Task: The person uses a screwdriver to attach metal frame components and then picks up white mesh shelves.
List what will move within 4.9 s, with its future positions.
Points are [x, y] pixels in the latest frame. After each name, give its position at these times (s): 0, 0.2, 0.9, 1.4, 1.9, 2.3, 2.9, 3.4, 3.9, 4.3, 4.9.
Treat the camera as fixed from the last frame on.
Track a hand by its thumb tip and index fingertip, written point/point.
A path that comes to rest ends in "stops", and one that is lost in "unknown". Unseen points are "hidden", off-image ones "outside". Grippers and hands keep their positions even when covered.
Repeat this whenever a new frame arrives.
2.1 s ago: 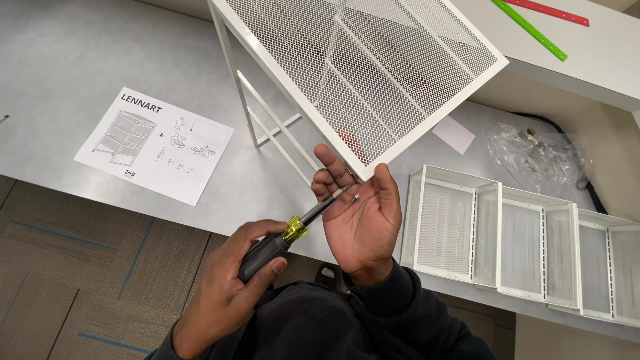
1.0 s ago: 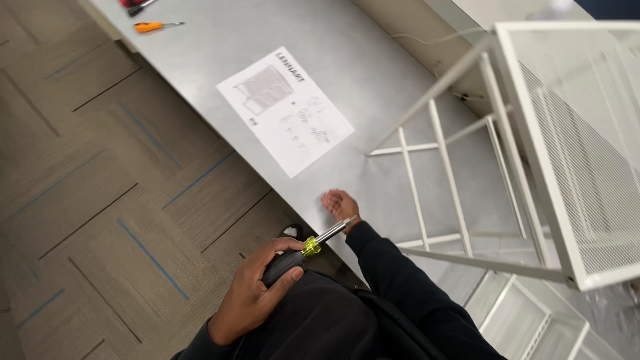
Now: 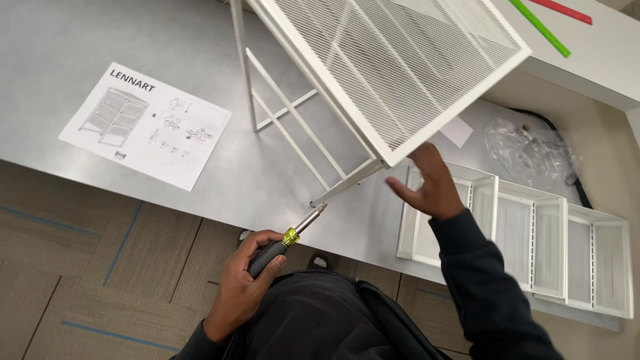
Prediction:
black and yellow screwdriver: [288, 239] [294, 240] [262, 248] [245, 251] [250, 253] [241, 252] [237, 214] [193, 195] [187, 221] [191, 198] [179, 188]
white metal frame with mesh top: [365, 80] [367, 78] [329, 82] [311, 84] [304, 79] [354, 99] [365, 119] [381, 129] stops
left hand: [282, 257]/[283, 239] [289, 257]/[290, 239] [260, 267]/[254, 249] [242, 268]/[237, 252] [249, 271]/[243, 255] [240, 273]/[232, 255] [241, 232]/[228, 200] [201, 215]/[180, 182] [200, 242]/[175, 211] [200, 219]/[180, 190] [182, 224]/[163, 186]
right hand: [386, 178]/[393, 152] [360, 183]/[369, 165] [277, 172]/[278, 153] [431, 75]/[423, 76] [389, 94]/[377, 101] [374, 161]/[364, 180] [359, 190]/[338, 196] [302, 208]/[279, 203] [246, 182]/[237, 169] [255, 166]/[252, 161] [246, 182]/[244, 143]

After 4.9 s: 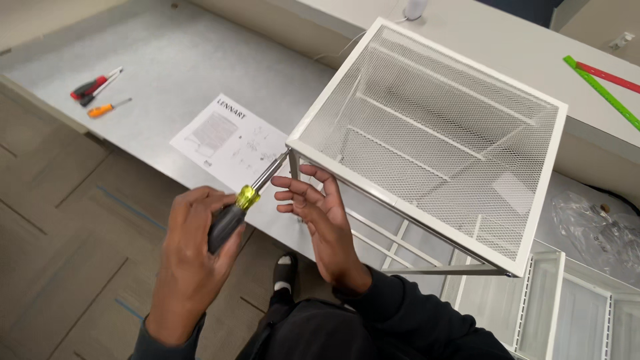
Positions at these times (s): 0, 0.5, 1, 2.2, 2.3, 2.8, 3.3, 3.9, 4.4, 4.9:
black and yellow screwdriver: [245, 200] [237, 195] [240, 199] [232, 193] [230, 192] [230, 192] [231, 195] [236, 198] stops
small silver screw: [289, 149] [289, 149] [278, 144] [274, 147] [271, 144] [273, 139] [277, 140] [276, 141] [276, 140] [278, 136]
left hand: [242, 230]/[234, 196] [240, 221]/[218, 199] [219, 205]/[237, 215] [192, 215]/[214, 203] [189, 215]/[210, 200] [187, 220]/[206, 200] [192, 225]/[207, 204] [201, 218]/[217, 214] [219, 211]/[207, 201] [231, 218]/[206, 199]
right hand: [297, 201]/[299, 170] [307, 143]/[279, 143] [300, 148]/[278, 156] [295, 127]/[267, 129] [295, 128]/[268, 130] [297, 127]/[267, 131] [300, 129]/[266, 134] stops

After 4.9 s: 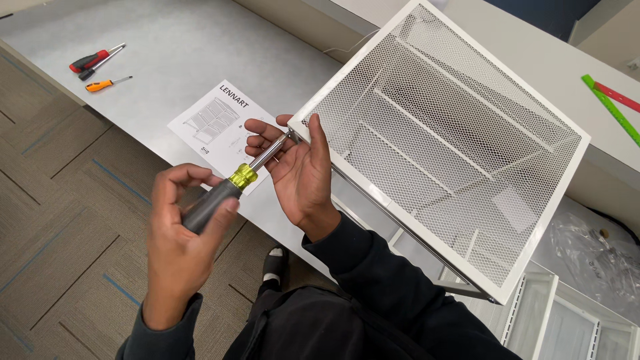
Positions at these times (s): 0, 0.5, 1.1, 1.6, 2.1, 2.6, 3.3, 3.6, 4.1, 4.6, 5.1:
left hand: [230, 199]/[208, 176] [231, 204]/[202, 173] [224, 187]/[207, 171] [237, 204]/[212, 169] [229, 191]/[211, 174] [238, 208]/[205, 181] [237, 213]/[212, 176] [216, 182]/[205, 179] [240, 213]/[213, 169] [231, 207]/[213, 178] [224, 183]/[206, 172]

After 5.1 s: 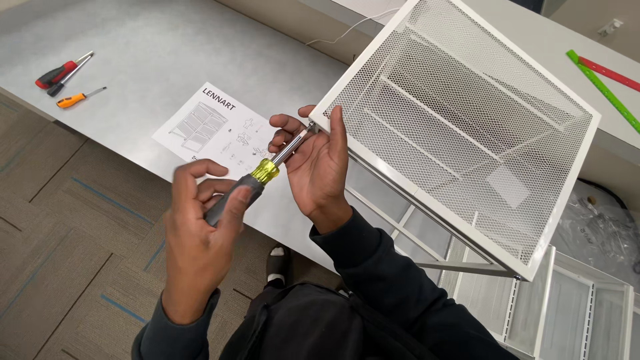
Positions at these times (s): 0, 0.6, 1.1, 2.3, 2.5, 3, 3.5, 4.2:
black and yellow screwdriver: [262, 174] [262, 174] [263, 174] [262, 169] [264, 173] [264, 172] [262, 177] [227, 221]
white metal frame with mesh top: [446, 143] [447, 145] [447, 144] [440, 145] [439, 142] [437, 142] [427, 147] [427, 147]
small silver screw: [311, 125] [312, 125] [311, 124] [310, 121] [311, 121] [309, 117] [319, 141] hidden
left hand: [245, 188]/[222, 177] [246, 188]/[210, 167] [254, 196]/[227, 170] [251, 195]/[234, 168] [248, 186]/[238, 164] [251, 185]/[251, 175] [248, 196]/[248, 181] [212, 234]/[216, 225]
right hand: [338, 110]/[302, 117] [338, 110]/[303, 118] [335, 107]/[300, 113] [335, 103]/[302, 107] [340, 103]/[306, 103] [337, 102]/[304, 91] [340, 112]/[309, 90] [297, 193]/[284, 198]

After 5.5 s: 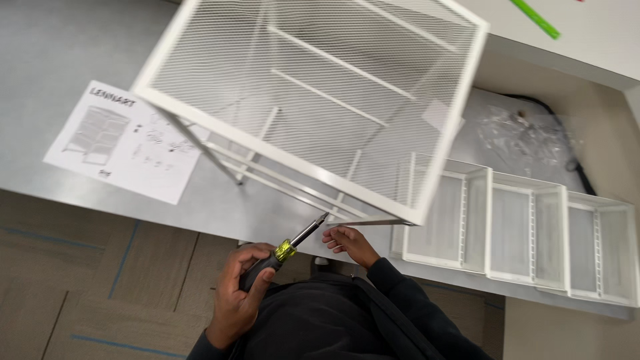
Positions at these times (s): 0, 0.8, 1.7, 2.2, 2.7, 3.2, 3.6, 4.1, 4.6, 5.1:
black and yellow screwdriver: [282, 253] [311, 290] [293, 289] [297, 293] [302, 291] [298, 297] [283, 298] [273, 296] [264, 293] [263, 291]
white metal frame with mesh top: [315, 110] [315, 110] [315, 110] [315, 110] [315, 110] [308, 107] [307, 101] [307, 101] [304, 98] [302, 96]
small silver screw: hidden [362, 211] [362, 211] [362, 211] [347, 209] [341, 205] [332, 209] [324, 208] [320, 207] [318, 206]
left hand: [267, 270]/[267, 255] [303, 322]/[286, 313] [285, 326]/[275, 317] [288, 332]/[276, 316] [295, 329]/[302, 320] [307, 331]/[286, 319] [275, 336]/[252, 318] [271, 335]/[235, 308] [235, 324]/[219, 309] [258, 340]/[219, 309]
right hand: [332, 230]/[324, 236] [464, 212]/[390, 197] [400, 194]/[324, 186] [400, 198]/[324, 183] [398, 202]/[324, 184] [385, 204]/[321, 180] [376, 207]/[307, 184] [367, 210]/[297, 183] [355, 218]/[294, 184] [351, 218]/[291, 183]

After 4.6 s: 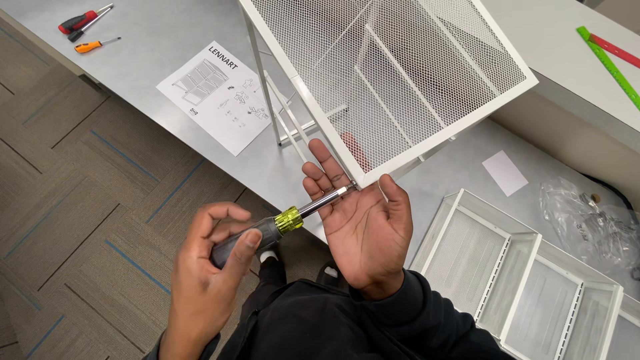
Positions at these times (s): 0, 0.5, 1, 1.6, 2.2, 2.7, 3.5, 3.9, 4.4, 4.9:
black and yellow screwdriver: [285, 222] [285, 221] [280, 221] [280, 219] [283, 216] [284, 216] [282, 210] [286, 216] [293, 214] [298, 216]
small silver screw: [354, 185] [353, 184] [351, 184] [351, 185] [353, 182] [355, 181] [355, 179] [356, 178] [362, 178] [365, 178]
left hand: [254, 232]/[246, 220] [266, 258]/[246, 219] [242, 239]/[238, 216] [240, 249]/[238, 215] [253, 252]/[237, 211] [264, 252]/[240, 206] [250, 243]/[228, 211] [260, 239]/[242, 206] [260, 237]/[249, 210] [279, 249]/[258, 214]
right hand: [384, 175]/[343, 137] [381, 174]/[340, 136] [377, 176]/[337, 139] [374, 176]/[333, 152] [378, 170]/[336, 153] [379, 170]/[340, 152] [383, 169]/[338, 136] [383, 169]/[343, 135] [392, 170]/[352, 131] [395, 168]/[354, 132]

